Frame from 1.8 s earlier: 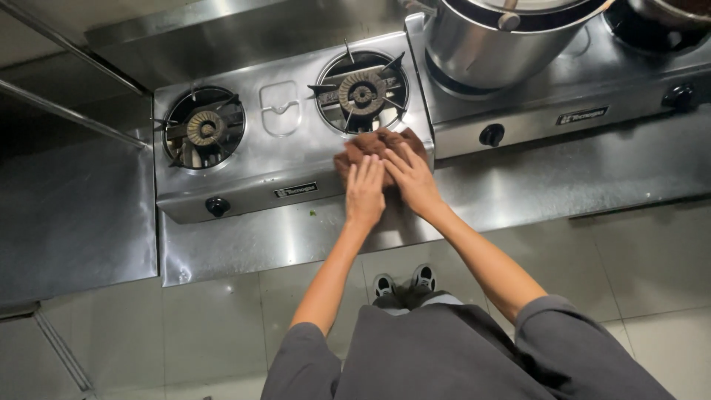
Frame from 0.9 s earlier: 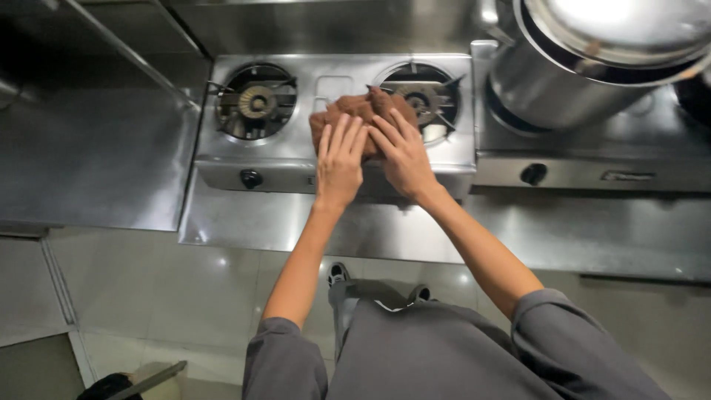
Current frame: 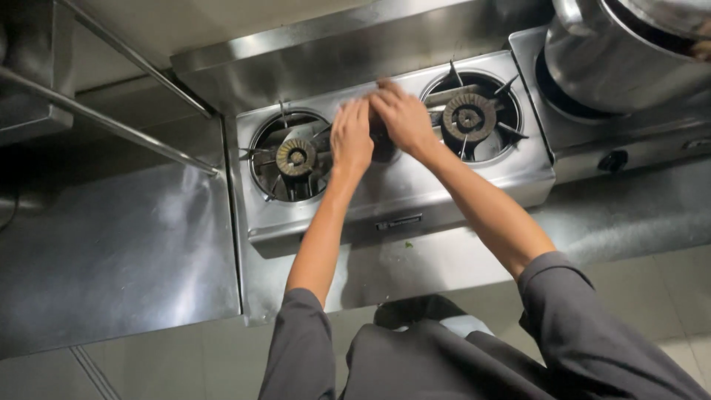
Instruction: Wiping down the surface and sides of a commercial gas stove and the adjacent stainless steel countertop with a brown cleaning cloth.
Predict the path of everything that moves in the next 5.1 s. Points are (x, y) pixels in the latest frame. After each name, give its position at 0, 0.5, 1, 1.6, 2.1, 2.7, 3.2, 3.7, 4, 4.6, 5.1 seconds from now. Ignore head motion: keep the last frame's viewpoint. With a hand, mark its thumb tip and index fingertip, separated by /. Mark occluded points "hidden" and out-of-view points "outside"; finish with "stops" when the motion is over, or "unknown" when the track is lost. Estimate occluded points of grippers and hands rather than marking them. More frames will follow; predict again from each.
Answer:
brown cleaning cloth: (375, 107) (392, 70) (364, 76) (385, 72) (434, 39) outside outside (222, 21) (212, 42) outside outside
left hand: (361, 130)/(364, 100) (387, 90)/(384, 87) (346, 94)/(349, 94) (371, 107)/(370, 92) (420, 62)/(433, 37) (449, 5)/outside (350, 10)/outside (231, 59)/(223, 33) (236, 76)/(223, 52) outside (313, 36)/(312, 13)
right hand: (382, 115)/(373, 100) (403, 87)/(395, 83) (366, 95)/(356, 85) (386, 92)/(375, 81) (450, 53)/(436, 35) (477, 11)/outside (372, 15)/outside (240, 61)/(222, 34) (240, 76)/(220, 55) (464, 14)/outside (334, 38)/(323, 11)

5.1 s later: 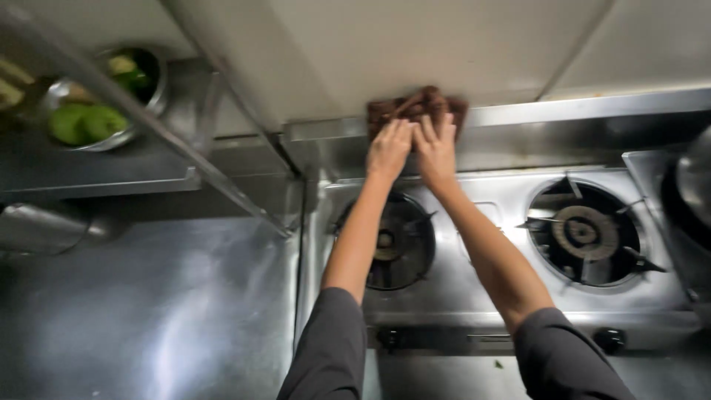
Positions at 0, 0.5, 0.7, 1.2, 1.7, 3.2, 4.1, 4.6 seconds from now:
brown cleaning cloth: (418, 113) (315, 124) (341, 119) (540, 91) (494, 90) (509, 75) (306, 133) (389, 131)
left hand: (403, 139)/(406, 122) (313, 151)/(310, 132) (342, 145)/(340, 127) (531, 114)/(530, 106) (479, 113)/(482, 98) (506, 103)/(510, 89) (305, 155)/(306, 152) (399, 145)/(400, 147)
right hand: (422, 142)/(418, 122) (329, 148)/(316, 132) (358, 144)/(345, 126) (553, 121)/(543, 100) (497, 123)/(494, 98) (514, 113)/(514, 101) (322, 149)/(318, 143) (417, 149)/(416, 147)

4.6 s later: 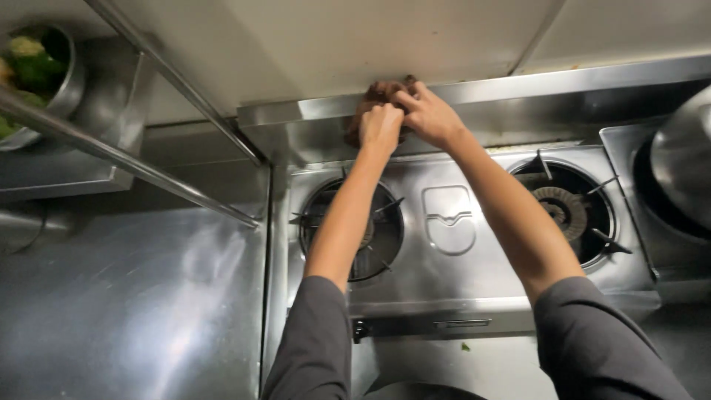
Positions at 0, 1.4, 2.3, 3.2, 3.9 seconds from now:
brown cleaning cloth: (380, 107) (340, 161) (372, 170) (449, 176) (266, 164)
left hand: (390, 121)/(391, 123) (331, 157)/(332, 159) (357, 171)/(358, 168) (444, 177)/(444, 168) (266, 193)/(265, 177)
right hand: (409, 125)/(408, 123) (349, 173)/(353, 161) (389, 174)/(384, 165) (469, 174)/(450, 164) (299, 179)/(292, 171)

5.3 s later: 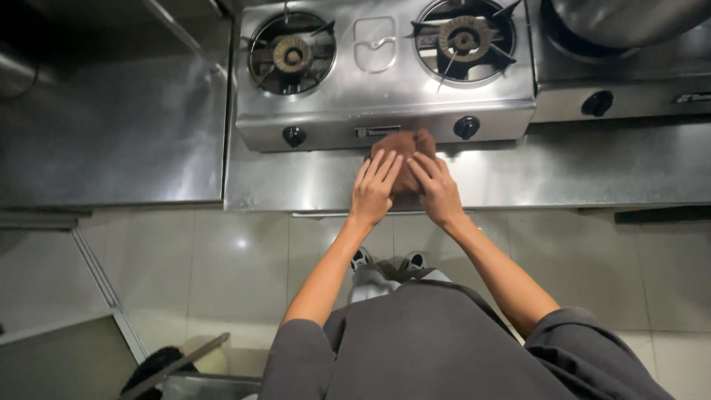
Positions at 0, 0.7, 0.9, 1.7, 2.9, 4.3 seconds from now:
brown cleaning cloth: (403, 159) (447, 128) (451, 134) (454, 127) (556, 168) (335, 249)
left hand: (386, 190)/(400, 156) (307, 136)/(290, 131) (307, 139)/(298, 141) (315, 137)/(304, 139) (519, 179)/(536, 159) (311, 240)/(310, 237)
right hand: (426, 188)/(410, 160) (443, 167)/(450, 127) (449, 173)/(455, 132) (454, 167)/(463, 126) (523, 184)/(551, 155) (325, 247)/(316, 239)

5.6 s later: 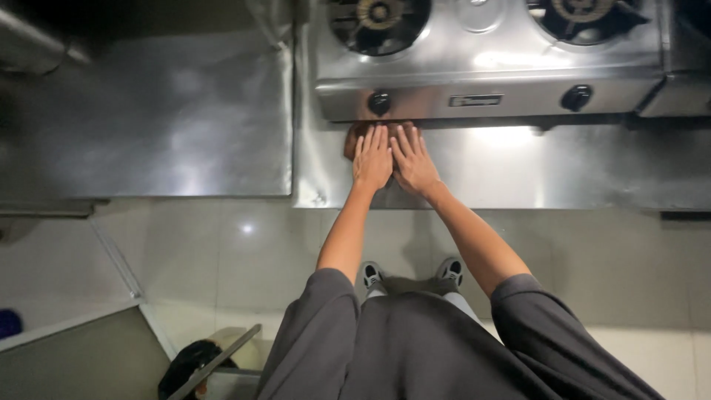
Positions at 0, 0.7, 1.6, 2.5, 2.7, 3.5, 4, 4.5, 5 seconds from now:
brown cleaning cloth: (380, 144) (372, 162) (411, 118) (405, 138) (456, 158) (346, 106) (371, 130) (379, 172) (414, 162)
left hand: (391, 150)/(385, 128) (391, 160)/(383, 148) (395, 148)/(419, 118) (406, 150)/(412, 137) (441, 156)/(445, 146) (321, 115)/(324, 102) (356, 144)/(364, 124) (365, 200)/(371, 173) (406, 194)/(403, 165)
right hand: (393, 169)/(393, 136) (398, 179)/(389, 163) (400, 152)/(405, 128) (417, 151)/(412, 136) (458, 151)/(444, 142) (350, 101)/(335, 95) (384, 141)/(372, 120) (390, 201)/(376, 175) (414, 189)/(408, 161)

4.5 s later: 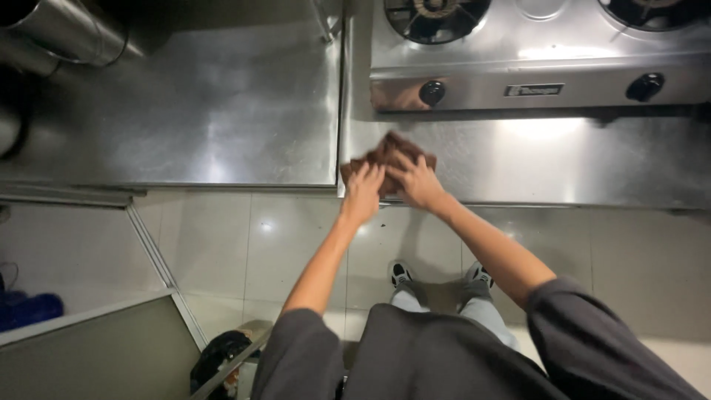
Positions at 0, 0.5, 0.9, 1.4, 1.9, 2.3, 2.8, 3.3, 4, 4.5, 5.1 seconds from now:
brown cleaning cloth: (390, 164) (425, 153) (516, 155) (614, 163) (514, 142) (623, 142) outside outside (666, 136) outside outside
left hand: (376, 192)/(381, 165) (417, 186)/(413, 156) (500, 184)/(515, 152) (603, 172)/(614, 161) (498, 171)/(498, 132) (607, 166)/(610, 130) outside (692, 152)/(704, 131) (641, 157)/(636, 125) outside outside
right hand: (401, 193)/(386, 167) (425, 181)/(419, 152) (526, 182)/(522, 155) (619, 172)/(628, 154) (504, 167)/(509, 130) (613, 158)/(624, 129) outside outside (659, 150)/(666, 121) outside outside

